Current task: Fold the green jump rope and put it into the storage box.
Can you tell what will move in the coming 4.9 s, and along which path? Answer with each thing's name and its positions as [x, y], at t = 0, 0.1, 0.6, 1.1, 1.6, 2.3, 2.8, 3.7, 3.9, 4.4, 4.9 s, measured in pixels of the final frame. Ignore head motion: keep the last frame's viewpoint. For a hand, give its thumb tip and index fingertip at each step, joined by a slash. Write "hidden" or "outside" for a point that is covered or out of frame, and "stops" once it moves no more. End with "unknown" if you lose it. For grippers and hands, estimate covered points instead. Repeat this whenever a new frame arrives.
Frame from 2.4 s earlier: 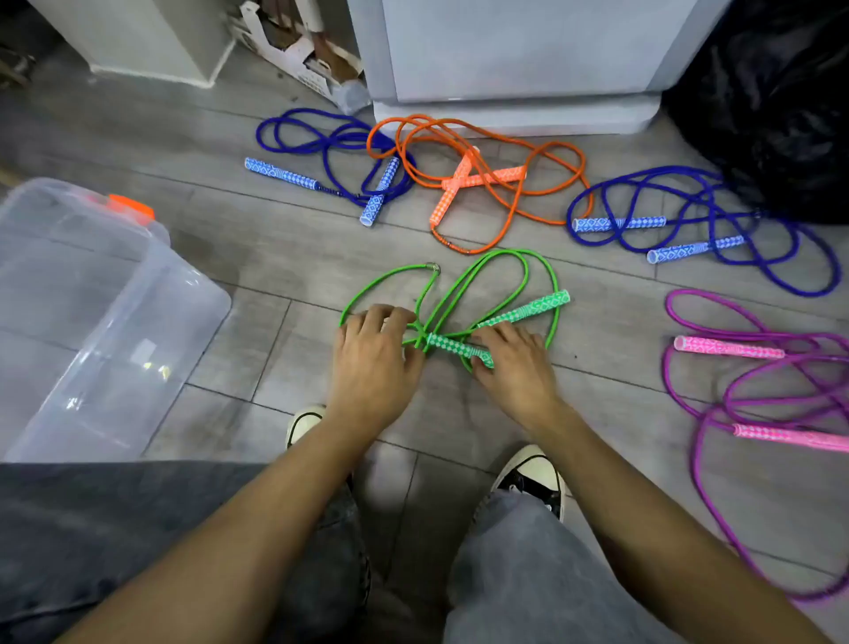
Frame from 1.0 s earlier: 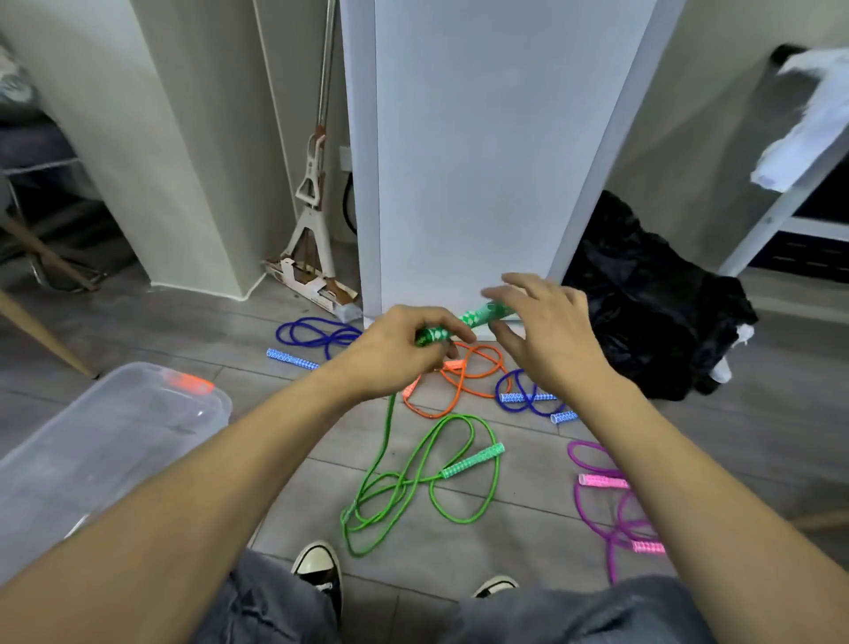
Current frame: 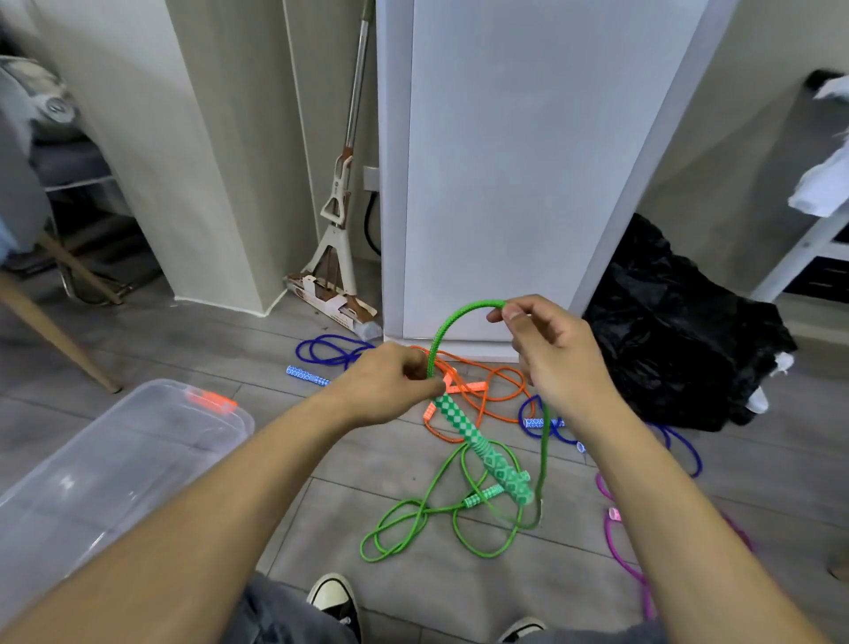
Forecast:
green jump rope: [464, 471] [469, 467] [451, 464] [439, 470] [433, 456] [415, 370] [440, 412] [424, 412] [433, 416] [414, 381] [349, 345]
left hand: [441, 386]/[422, 394] [449, 384]/[444, 387] [350, 282]/[368, 303] [434, 337]/[449, 353] [418, 307]/[435, 324] [382, 286]/[393, 300] [461, 328]/[461, 355] [432, 309]/[449, 323] [455, 321]/[466, 338] [404, 300]/[423, 311] [336, 276]/[349, 274]
right hand: [512, 308]/[494, 322] [512, 308]/[494, 320] [511, 355]/[504, 376] [461, 336]/[461, 358] [431, 349]/[425, 349] [465, 343]/[477, 357] [470, 327]/[477, 346] [493, 316]/[495, 345] [465, 329]/[468, 349] [442, 358]/[446, 385] [498, 356]/[507, 373]

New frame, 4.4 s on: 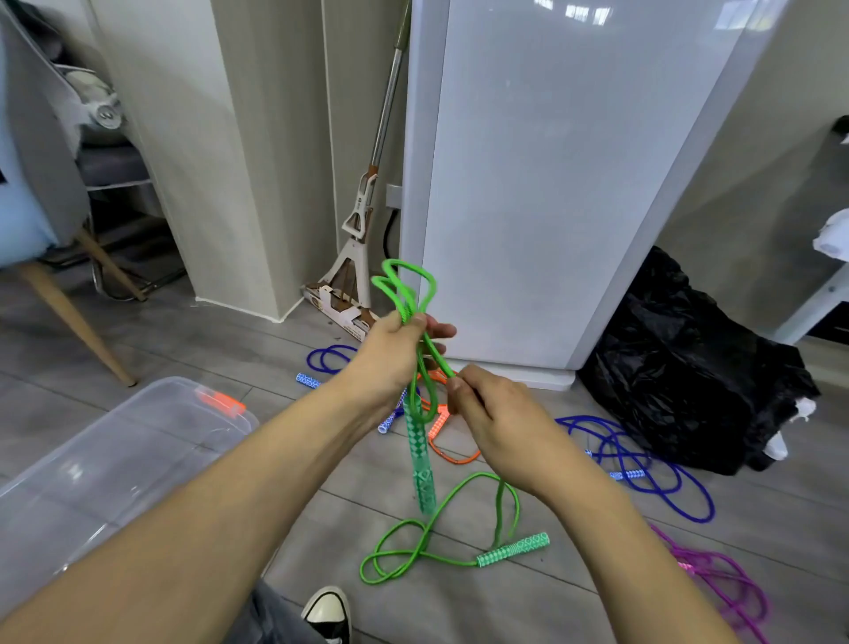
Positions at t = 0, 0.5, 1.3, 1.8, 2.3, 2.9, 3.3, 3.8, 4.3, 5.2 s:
green jump rope: [422, 398] [361, 357] [429, 367] [351, 339] [442, 383] [374, 356] [329, 343] [455, 360] [387, 334] [449, 369]
left hand: [418, 318]/[435, 329] [354, 289]/[366, 288] [444, 334]/[440, 360] [338, 287]/[356, 298] [454, 333]/[470, 353] [356, 312]/[361, 316] [337, 289]/[344, 301] [478, 342]/[470, 372] [392, 291]/[394, 310] [470, 351]/[478, 376]
right hand: [451, 377]/[453, 405] [507, 380]/[516, 398] [483, 358]/[493, 383] [546, 375]/[550, 409] [458, 363]/[455, 378] [446, 431]/[449, 469] [500, 395]/[506, 423] [486, 355]/[488, 387] [502, 376]/[514, 411] [460, 382]/[456, 409]

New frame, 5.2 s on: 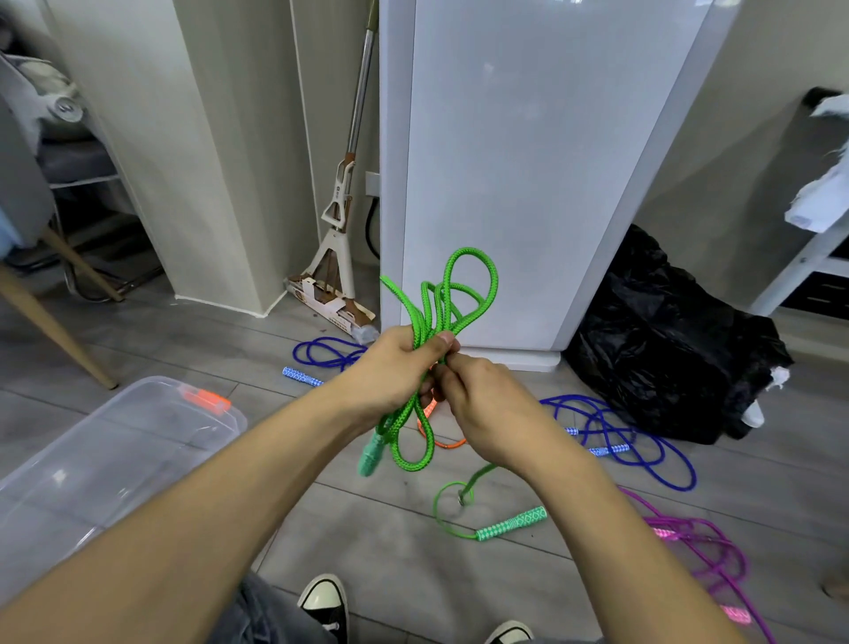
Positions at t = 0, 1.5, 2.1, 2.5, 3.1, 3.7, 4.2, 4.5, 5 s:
green jump rope: [427, 352] [424, 353] [324, 308] [394, 335] [357, 316] [400, 339] [506, 426] [497, 370] [447, 352]
left hand: [448, 333]/[457, 358] [456, 345]/[452, 371] [334, 267]/[333, 284] [416, 307]/[418, 327] [388, 310]/[385, 313] [397, 352]/[391, 346] [490, 432]/[494, 415] [494, 389]/[494, 374] [434, 377]/[426, 367]
right hand: [438, 364]/[436, 391] [463, 340]/[472, 363] [509, 367]/[525, 403] [471, 329]/[474, 362] [484, 357]/[473, 361] [442, 377]/[435, 374] [516, 367]/[519, 359] [491, 370]/[493, 374] [443, 341]/[468, 401]

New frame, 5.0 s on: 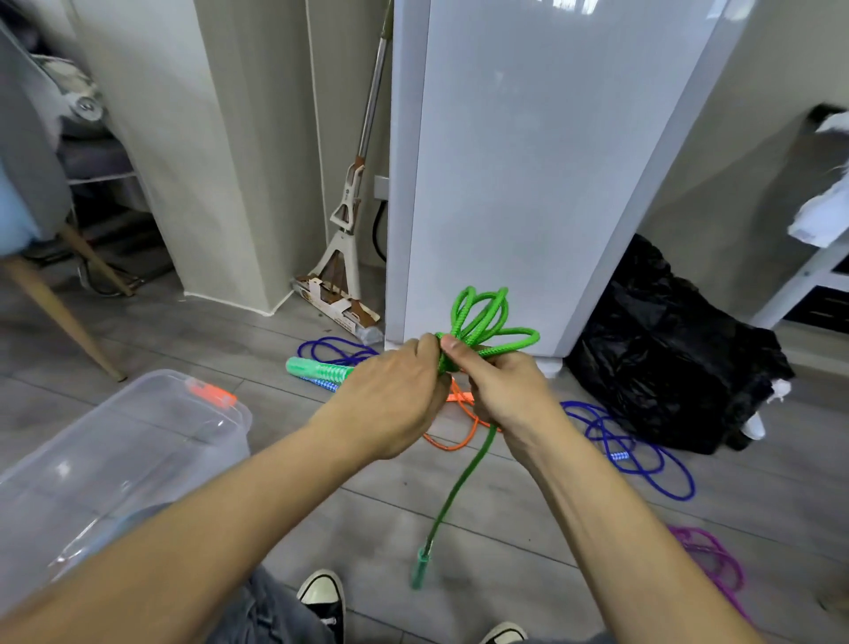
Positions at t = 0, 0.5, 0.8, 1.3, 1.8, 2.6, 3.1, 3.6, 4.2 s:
green jump rope: [451, 352] [438, 350] [444, 355] [442, 344] [426, 371] [415, 328] [465, 392] [407, 347] [424, 316]
left hand: [438, 376]/[430, 366] [445, 361]/[439, 383] [449, 345]/[457, 379] [443, 349]/[419, 381] [412, 380]/[394, 381] [416, 331]/[388, 327] [453, 377]/[450, 393] [405, 346]/[386, 335] [418, 314]/[434, 331]
right hand: [447, 341]/[470, 399] [449, 329]/[439, 330] [460, 327]/[451, 350] [458, 328]/[452, 365] [448, 355]/[455, 352] [433, 385]/[430, 401] [486, 356]/[495, 354] [430, 386]/[430, 398] [465, 350]/[464, 375]

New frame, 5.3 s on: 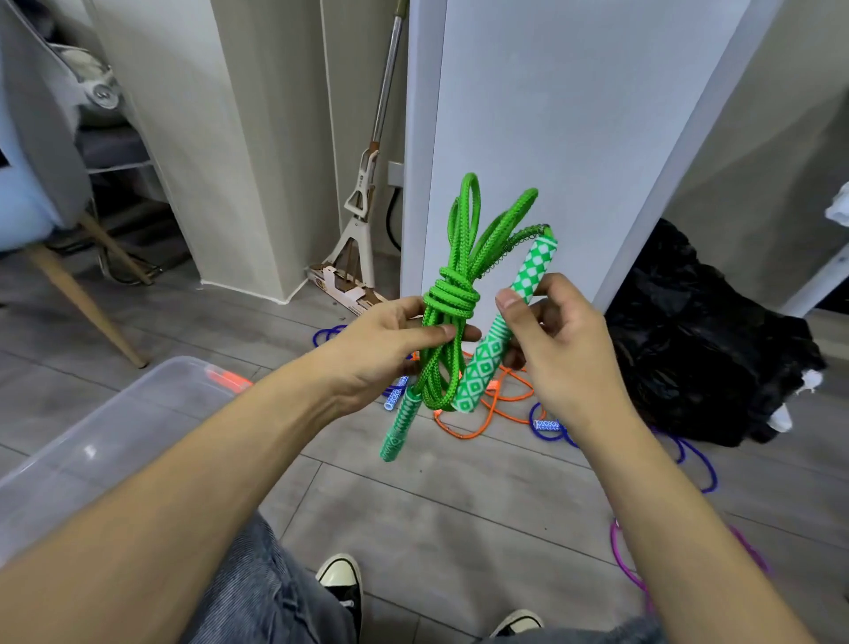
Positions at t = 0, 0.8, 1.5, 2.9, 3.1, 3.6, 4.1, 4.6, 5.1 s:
green jump rope: [452, 303] [442, 277] [451, 289] [414, 297] [419, 291] [342, 289] [334, 315] [282, 301] [337, 293]
left hand: [450, 333]/[464, 315] [436, 311]/[444, 283] [435, 312]/[438, 295] [421, 290]/[438, 295] [427, 295]/[436, 290] [342, 261]/[351, 264] [312, 272]/[339, 296] [267, 259]/[279, 287] [329, 236]/[346, 267]
right hand: [504, 289]/[519, 309] [491, 286]/[510, 283] [511, 293]/[527, 271] [448, 309]/[429, 314] [452, 312]/[438, 315] [409, 363]/[407, 352] [422, 383]/[413, 381] [443, 395]/[440, 410] [408, 432]/[408, 408]

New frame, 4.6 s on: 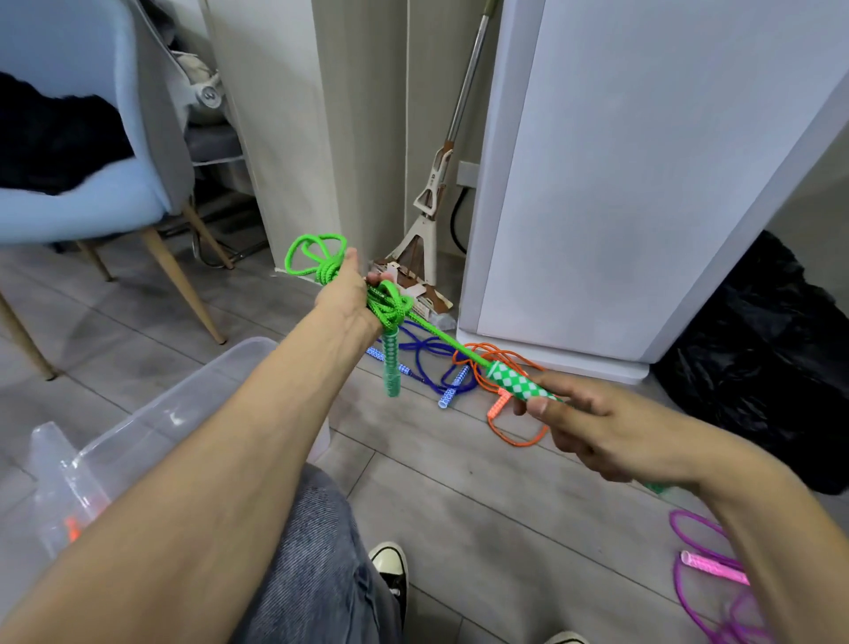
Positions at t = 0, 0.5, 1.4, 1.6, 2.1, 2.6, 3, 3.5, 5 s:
green jump rope: [371, 292] [423, 288] [471, 332] [485, 331] [495, 309] [484, 311] [428, 321] [279, 401] [200, 508]
left hand: [355, 251]/[367, 278] [419, 232]/[434, 263] [478, 307]/[488, 322] [492, 312]/[506, 326] [499, 299]/[514, 305] [516, 328]/[511, 318] [413, 358]/[404, 322] [255, 435]/[258, 409] [222, 527]/[232, 503]
right hand: [526, 400]/[519, 414] [481, 432]/[481, 409] [551, 382]/[532, 334] [539, 373]/[509, 309] [512, 375]/[541, 270] [525, 366]/[515, 281] [470, 348]/[432, 268] [324, 406]/[293, 385] [254, 422]/[262, 418]

